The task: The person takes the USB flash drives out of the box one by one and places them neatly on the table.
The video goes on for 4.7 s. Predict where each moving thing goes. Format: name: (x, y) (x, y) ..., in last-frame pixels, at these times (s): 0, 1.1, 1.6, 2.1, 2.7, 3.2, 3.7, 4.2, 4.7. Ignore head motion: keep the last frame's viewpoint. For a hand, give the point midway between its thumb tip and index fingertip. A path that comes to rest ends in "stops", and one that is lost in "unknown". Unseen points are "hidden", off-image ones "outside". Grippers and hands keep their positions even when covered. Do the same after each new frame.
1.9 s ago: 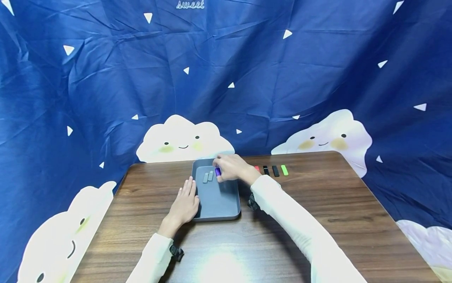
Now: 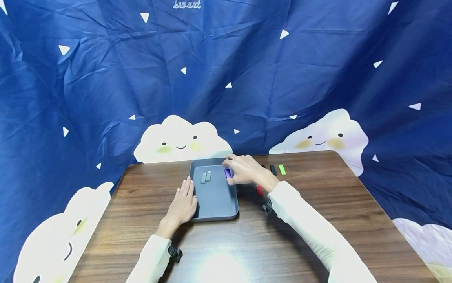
purple USB flash drive: (228, 173) (238, 174) (244, 175) (249, 175) (256, 175) (261, 175) (266, 177) (271, 178) (275, 178)
right hand: (231, 173) (241, 174) (248, 174) (252, 175) (259, 175) (264, 175) (269, 176) (274, 178) (278, 179)

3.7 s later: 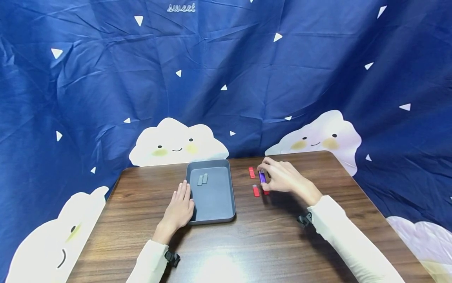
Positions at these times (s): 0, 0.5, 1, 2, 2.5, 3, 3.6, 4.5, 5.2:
purple USB flash drive: (262, 178) (267, 179) (271, 179) (276, 182) (278, 185) (277, 186) stops
right hand: (265, 177) (270, 179) (274, 180) (280, 182) (281, 184) (280, 185) stops

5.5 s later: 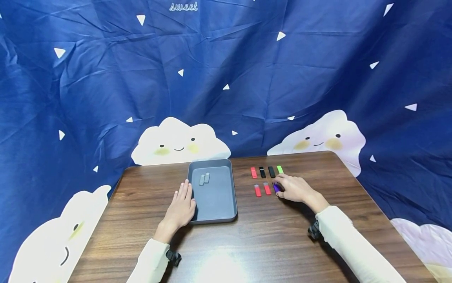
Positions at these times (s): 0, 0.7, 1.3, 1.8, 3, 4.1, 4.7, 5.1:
right hand: (279, 187) (281, 184) (273, 177) (258, 174) (225, 172) (215, 172) (215, 173) (213, 176)

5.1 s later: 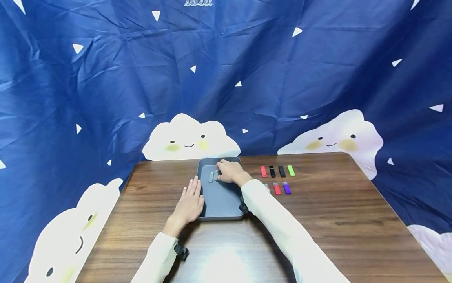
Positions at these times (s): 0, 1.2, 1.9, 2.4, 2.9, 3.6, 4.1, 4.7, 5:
gray USB flash drive: (215, 175) (217, 175) (218, 175) (218, 175) (220, 174) (226, 174) (230, 174) (237, 174) (241, 174)
right hand: (222, 173) (222, 176) (221, 176) (221, 176) (223, 175) (229, 175) (233, 174) (239, 173) (243, 173)

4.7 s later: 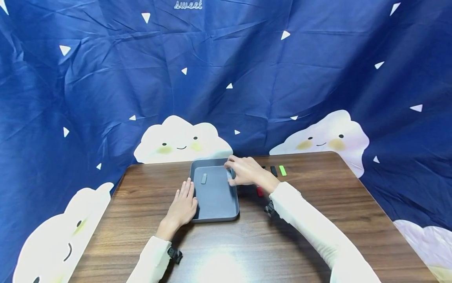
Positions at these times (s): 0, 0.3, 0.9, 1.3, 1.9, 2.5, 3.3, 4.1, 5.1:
gray USB flash drive: (230, 175) (234, 175) (240, 175) (244, 176) (254, 176) (264, 178) (276, 180) (285, 182) (289, 184)
right hand: (232, 174) (236, 174) (243, 173) (248, 174) (256, 175) (267, 176) (279, 179) (288, 182) (293, 183)

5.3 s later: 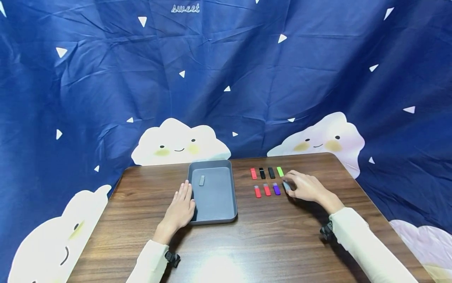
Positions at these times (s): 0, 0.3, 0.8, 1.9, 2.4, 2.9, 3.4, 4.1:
right hand: (291, 185) (291, 186) (291, 187) (291, 187) (290, 186) (286, 185) (273, 183) (255, 177)

